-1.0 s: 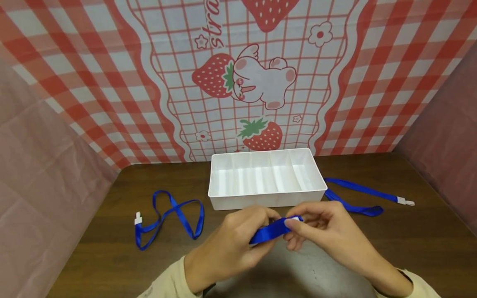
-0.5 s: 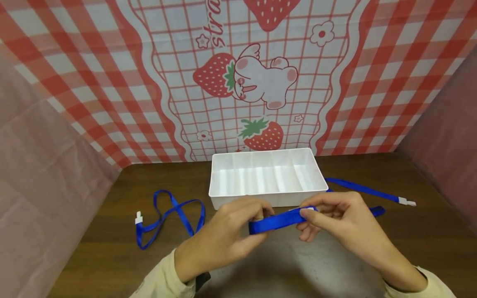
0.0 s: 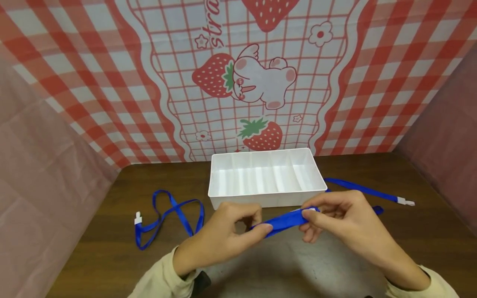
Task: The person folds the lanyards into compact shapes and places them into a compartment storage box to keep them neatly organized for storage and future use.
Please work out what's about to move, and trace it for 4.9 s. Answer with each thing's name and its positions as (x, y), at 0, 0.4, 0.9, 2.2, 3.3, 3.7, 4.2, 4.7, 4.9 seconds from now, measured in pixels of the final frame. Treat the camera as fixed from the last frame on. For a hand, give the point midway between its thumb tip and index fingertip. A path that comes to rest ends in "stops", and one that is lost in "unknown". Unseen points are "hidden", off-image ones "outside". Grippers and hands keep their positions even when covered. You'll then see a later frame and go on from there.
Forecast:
blue lanyard with white clip: (285, 221) (287, 218) (290, 220) (295, 224) (278, 225) (272, 226) (279, 219) (283, 230) (284, 232)
left hand: (269, 230) (272, 229) (273, 238) (285, 247) (282, 218) (279, 220) (277, 213) (277, 228) (279, 230)
right hand: (306, 213) (311, 209) (313, 209) (311, 209) (287, 220) (280, 225) (291, 220) (292, 233) (295, 237)

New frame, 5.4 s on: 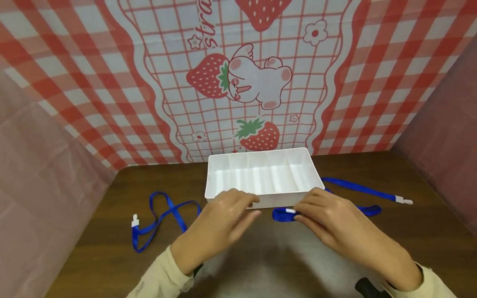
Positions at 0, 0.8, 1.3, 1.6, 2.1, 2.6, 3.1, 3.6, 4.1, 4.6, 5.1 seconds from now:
blue lanyard with white clip: (285, 215) (307, 173) (297, 172) (296, 178) (300, 185) stops
blue lanyard with white clip: (356, 195) (356, 195) (356, 195) (356, 195) (356, 195) (356, 195) (356, 195) (333, 193) (318, 189) hidden (272, 232)
left hand: (263, 207) (243, 198) (244, 202) (244, 203) (242, 205) (242, 206) (241, 205) (240, 205) (240, 206) (243, 203) (295, 241)
right hand: (295, 215) (317, 176) (306, 174) (301, 181) (304, 180) (328, 176) (344, 192) (349, 208) (339, 175) (341, 181) (312, 214)

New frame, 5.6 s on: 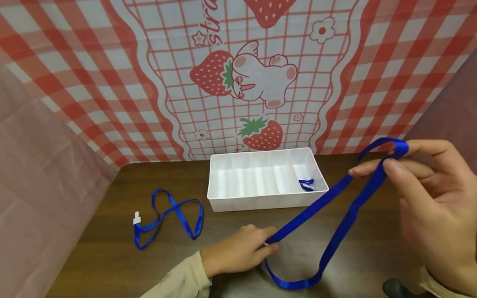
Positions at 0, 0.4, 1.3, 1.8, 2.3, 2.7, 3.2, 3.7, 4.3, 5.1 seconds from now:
blue lanyard with white clip: hidden hidden (303, 257) (274, 241) (260, 232) (256, 220) (259, 212) (270, 208) (276, 200) (267, 186)
left hand: (282, 245) (278, 230) (273, 230) (256, 241) (239, 226) (231, 215) (221, 205) (219, 199) (210, 193) (183, 179)
right hand: (393, 159) (367, 174) (282, 249) (283, 240) (285, 239) (285, 228) (292, 219) (314, 211) (332, 205) (346, 191)

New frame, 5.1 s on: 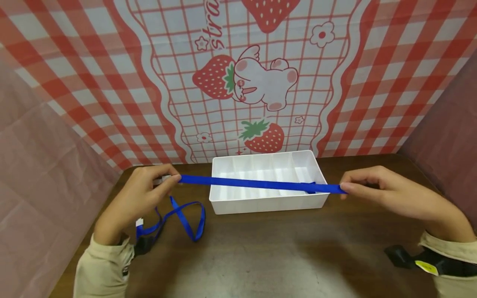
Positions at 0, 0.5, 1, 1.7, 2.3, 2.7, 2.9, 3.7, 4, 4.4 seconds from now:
blue lanyard with white clip: (268, 185) (269, 181) (270, 181) (264, 195) (259, 200) (270, 228) (271, 237) (274, 259) stops
left hand: (185, 181) (179, 180) (180, 180) (171, 201) (177, 182) (207, 206) (214, 213) (244, 242) (251, 247) (268, 249)
right hand: (347, 192) (371, 184) (375, 179) (363, 182) (350, 206) (355, 217) (353, 221) (337, 234) (328, 234) (314, 233)

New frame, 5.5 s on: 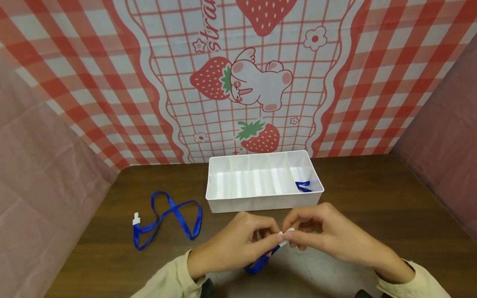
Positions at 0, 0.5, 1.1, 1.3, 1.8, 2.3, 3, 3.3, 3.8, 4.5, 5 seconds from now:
blue lanyard with white clip: (265, 257) (277, 243) (273, 238) (271, 238) (271, 235) (272, 234) (272, 225) (270, 223) (267, 222) (263, 219) (262, 225)
left hand: (287, 239) (300, 246) (286, 244) (282, 242) (278, 240) (270, 239) (256, 232) (251, 229) (242, 227) (225, 222) (219, 235)
right hand: (290, 235) (299, 230) (300, 227) (301, 227) (304, 227) (311, 225) (322, 219) (323, 215) (322, 214) (321, 212) (318, 213)

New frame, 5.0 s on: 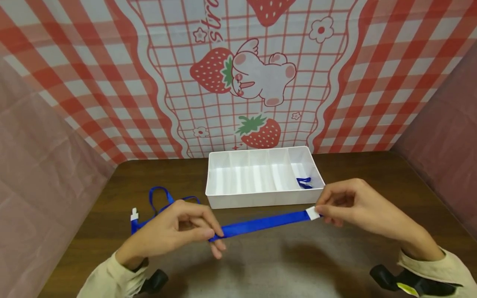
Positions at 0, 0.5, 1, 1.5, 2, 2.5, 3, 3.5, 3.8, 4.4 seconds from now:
blue lanyard with white clip: (265, 223) (263, 230) (262, 242) (263, 237) (260, 238) (254, 251) (259, 262) (255, 252) (256, 254) (259, 248)
left hand: (221, 234) (223, 248) (224, 257) (243, 235) (248, 238) (256, 248) (265, 259) (264, 246) stops
right hand: (321, 211) (317, 216) (310, 222) (304, 227) (290, 234) (274, 247) (266, 263) (267, 250) (264, 254) (277, 240)

